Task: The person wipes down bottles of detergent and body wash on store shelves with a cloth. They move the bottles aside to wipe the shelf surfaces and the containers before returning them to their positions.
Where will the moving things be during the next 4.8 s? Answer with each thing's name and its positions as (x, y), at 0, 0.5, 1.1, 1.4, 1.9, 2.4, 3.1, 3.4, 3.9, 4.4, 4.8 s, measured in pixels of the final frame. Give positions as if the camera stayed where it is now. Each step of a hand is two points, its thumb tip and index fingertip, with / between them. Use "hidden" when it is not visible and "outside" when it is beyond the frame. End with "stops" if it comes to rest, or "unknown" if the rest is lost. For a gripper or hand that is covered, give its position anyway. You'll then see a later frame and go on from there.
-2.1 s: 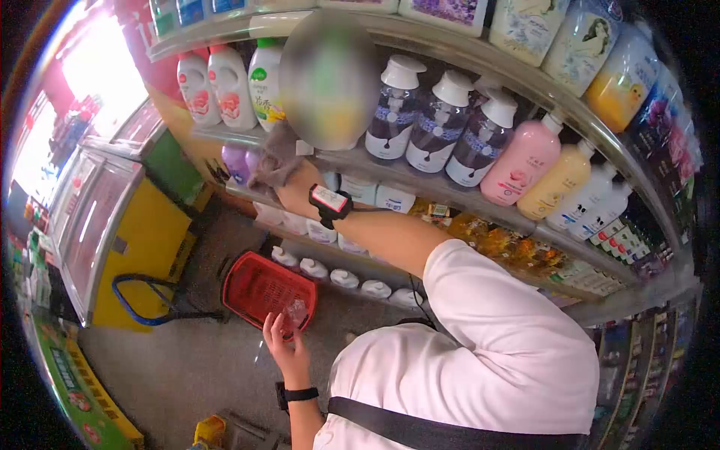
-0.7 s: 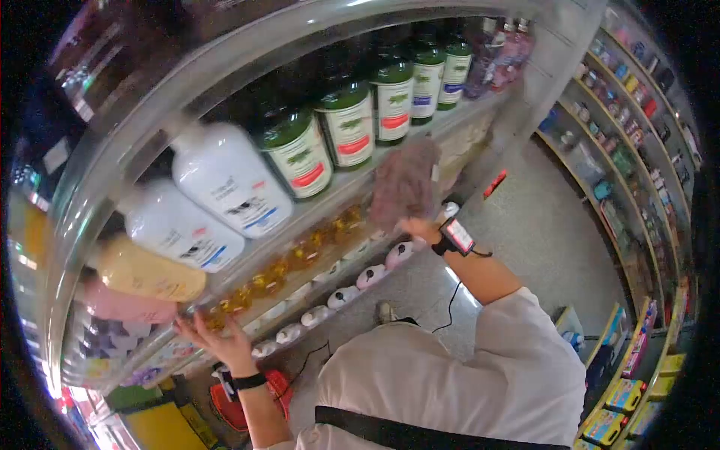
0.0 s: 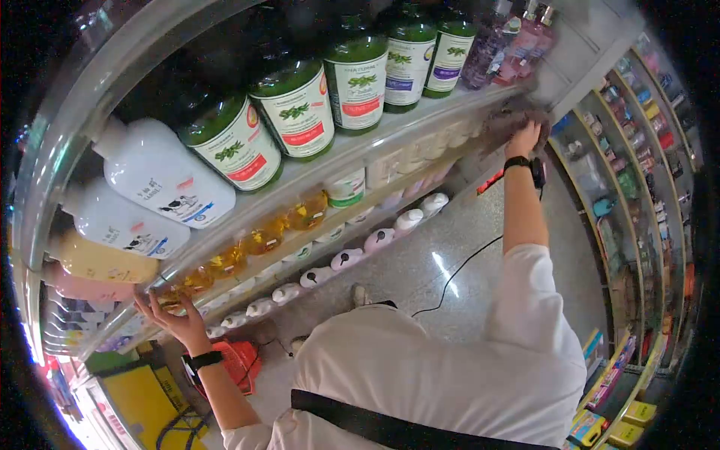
gray-brown cloth: (512, 121) (468, 165) (379, 208) (289, 264) (208, 311) (167, 339) (165, 400) outside hidden hidden hidden
left hand: (179, 294)/(150, 291) (263, 364)/(241, 345) (272, 367)/(255, 356) (269, 396)/(253, 387) (289, 439)/(281, 437) (290, 448)/(289, 448) (310, 444)/(314, 443) outside outside unknown
right hand: (522, 115)/(525, 106) (481, 144)/(476, 142) (381, 195)/(387, 189) (286, 248)/(300, 243) (203, 297)/(206, 295) (170, 341)/(164, 330) (147, 389)/(151, 392) outside unknown

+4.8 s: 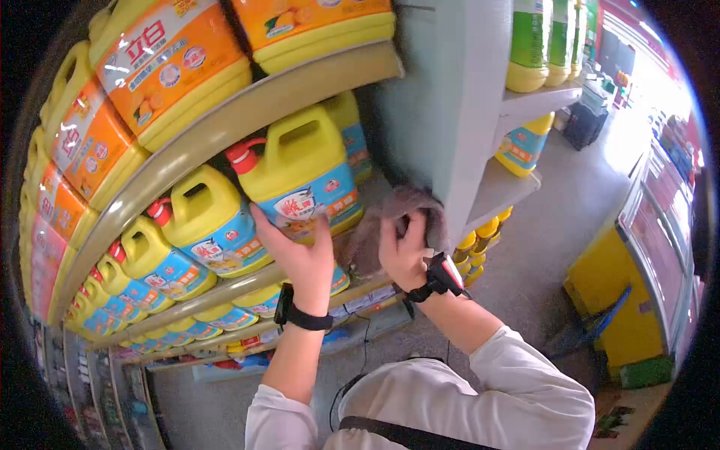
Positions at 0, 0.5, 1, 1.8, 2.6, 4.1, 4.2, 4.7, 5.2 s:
gray-brown cloth: (391, 225) (395, 193) (397, 196) (394, 199) (391, 208) (440, 324) (434, 327) (417, 324) (379, 340)
yellow detergent jug with blue label: (299, 177) (198, 229) (224, 218) (245, 207) (249, 205) (244, 189) (244, 189) (267, 193) (284, 184)
yellow detergent jug with blue label: (350, 137) (339, 165) (342, 166) (343, 164) (339, 164) (369, 159) stops
left hand: (321, 215)/(258, 205) (271, 258)/(215, 243) (249, 254)/(194, 246) (254, 249)/(222, 220) (262, 246)/(230, 218) (373, 108)/(362, 87) (377, 121)/(365, 95) (275, 240)/(234, 216) (287, 235)/(241, 208)
right hand: (380, 220)/(396, 205) (385, 169)/(405, 155) (381, 164)/(404, 152) (366, 186)/(403, 160) (375, 206)/(402, 187) (437, 327)/(445, 314) (432, 329)/(441, 316) (415, 329)/(426, 320) (387, 345)/(392, 333)

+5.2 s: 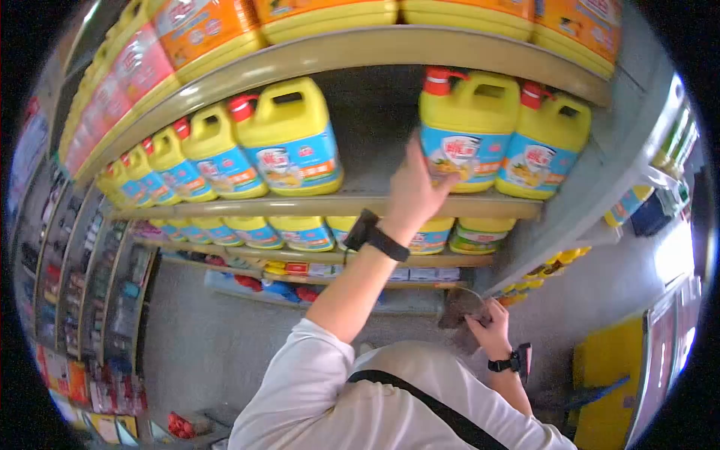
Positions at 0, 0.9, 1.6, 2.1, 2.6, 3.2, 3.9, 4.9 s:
gray-brown cloth: (462, 312) (371, 209) (355, 195) (391, 207) (415, 209) (323, 199) (305, 183) (496, 317)
yellow detergent jug with blue label: (290, 137) (290, 137) (296, 143) (344, 148) (373, 145) (287, 144) (264, 143) (264, 143)
left hand: (455, 176)/(419, 130) (249, 216)/(244, 210) (170, 224)/(160, 216) (184, 200)/(170, 191) (153, 195)/(128, 193) (136, 194)/(117, 195) (151, 225)/(153, 224) (441, 103)/(441, 96)
right hand: (468, 319)/(477, 309) (391, 178)/(402, 149) (368, 140)/(372, 140) (404, 153)/(410, 145) (427, 159)/(439, 148) (327, 145)/(348, 139) (315, 155)/(329, 144) (508, 316)/(513, 308)

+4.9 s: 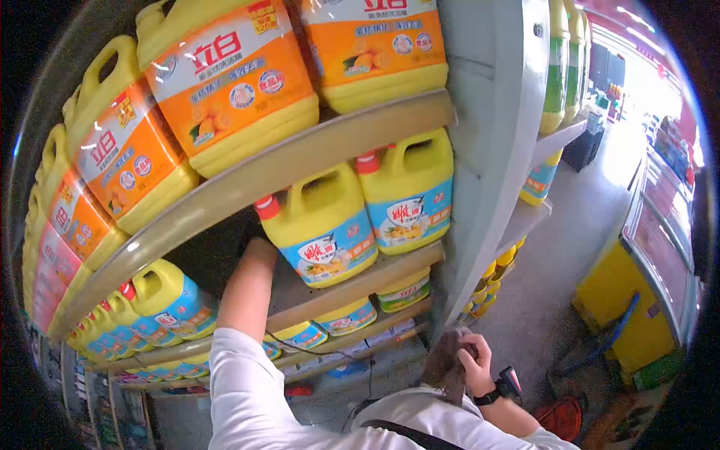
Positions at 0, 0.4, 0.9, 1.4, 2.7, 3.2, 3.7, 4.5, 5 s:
gray-brown cloth: (447, 360) (450, 350) (448, 352) (441, 356) (297, 349) (359, 316) (423, 300) (428, 305) (429, 299)
yellow detergent jug with blue label: (408, 192) (408, 192) (408, 192) (408, 192) (408, 192) (408, 192) (408, 192) (409, 203) (388, 201)
yellow detergent jug with blue label: hidden hidden (262, 224) (244, 250) (253, 262) (255, 250) (246, 256) (213, 254) (213, 254)
left hand: (304, 194)/(305, 184) (317, 203)/(313, 187) (277, 230)/(258, 202) (250, 273)/(218, 252) (244, 327)/(206, 302) (250, 307)/(209, 282) (251, 297)/(201, 277) (404, 193)/(413, 136) (388, 199)/(373, 135)
right hand: (458, 354)/(460, 344) (463, 339)/(465, 329) (460, 339)/(460, 331) (448, 339)/(446, 330) (277, 328)/(287, 273) (371, 300)/(372, 270) (421, 258)/(446, 227) (419, 265)/(444, 224) (418, 258)/(426, 224)

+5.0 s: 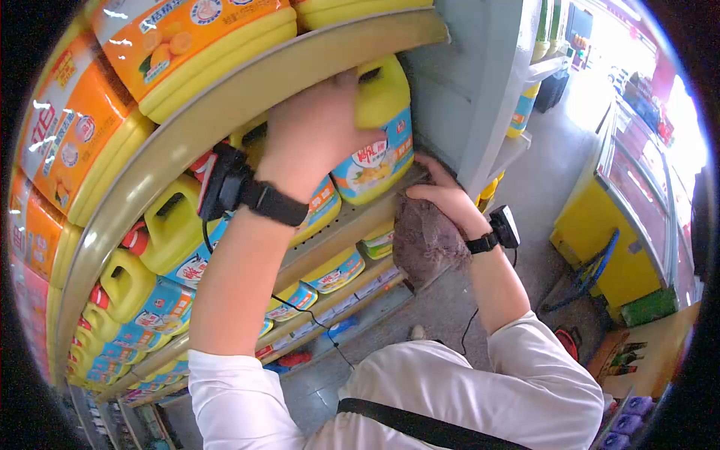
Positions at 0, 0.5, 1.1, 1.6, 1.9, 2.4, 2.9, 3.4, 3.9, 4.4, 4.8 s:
gray-brown cloth: (425, 236) (420, 233) (417, 231) (423, 237) (425, 248) (424, 250) (415, 244) (414, 242) (416, 277) (174, 380) (159, 351)
yellow detergent jug with blue label: (295, 197) (295, 197) (295, 197) (295, 197) (281, 187) (288, 190) (258, 184) stops
yellow detergent jug with blue label: (180, 234) (180, 234) (180, 234) (180, 234) (180, 234) (180, 234) (204, 234) (208, 240) (195, 231) stops
left hand: (374, 127)/(352, 60) (378, 75)/(354, 63) (388, 73)/(369, 48) (351, 91)/(332, 73) (270, 121)/(258, 98) (281, 130)/(272, 106) (172, 209)/(155, 181) (179, 202)/(173, 176) (113, 329)/(100, 312) (188, 366)/(154, 347) (186, 361)/(151, 339)
right hand: (409, 192)/(410, 157) (420, 187)/(417, 168) (418, 185)/(416, 160) (412, 190)/(418, 158) (411, 195)/(421, 159) (412, 196)/(423, 161) (410, 201)/(421, 161) (414, 200)/(422, 161) (435, 258)/(438, 224) (158, 357)/(147, 350) (131, 330)/(131, 314)

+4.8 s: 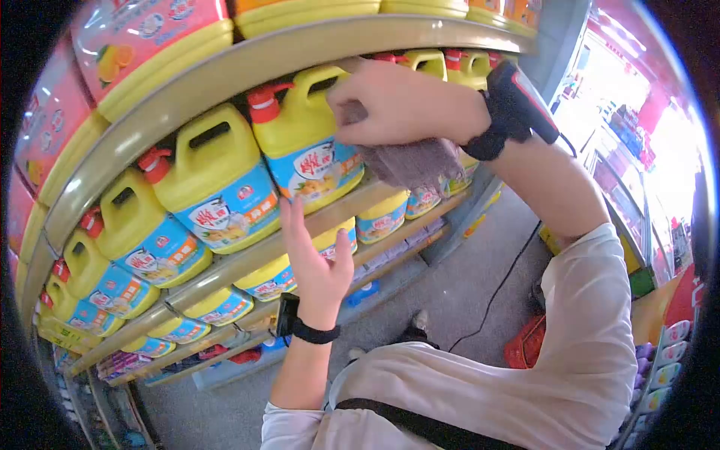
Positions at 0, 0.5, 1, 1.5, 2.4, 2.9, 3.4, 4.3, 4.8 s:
gray-brown cloth: (407, 157) (407, 167) (285, 215) (311, 192) (179, 288) (188, 266) (184, 270) (118, 316) (115, 318)
yellow detergent jug with blue label: (309, 137) (321, 137) (345, 115) stops
yellow detergent jug with blue label: (216, 180) (216, 180) (211, 191) (225, 183) (255, 147) stops
yellow detergent jug with blue label: (148, 231) (148, 231) (148, 231) (148, 231) (148, 231) (134, 244) (134, 245) (115, 238) (115, 238)
left hand: (340, 231)/(297, 197) (331, 243)/(290, 210) (248, 258)/(199, 241) (251, 233)/(200, 221) (175, 326)/(163, 315) (155, 315)/(129, 294) (176, 291)/(123, 264) (123, 333)/(103, 325) (140, 332)/(106, 316)
right hand: (347, 138)/(357, 120) (352, 147)/(363, 130) (236, 194)/(248, 169) (260, 181)/(273, 156) (161, 262)/(164, 255) (150, 231)/(160, 215) (145, 238)/(157, 219) (93, 290)/(93, 278) (91, 291)/(94, 276)

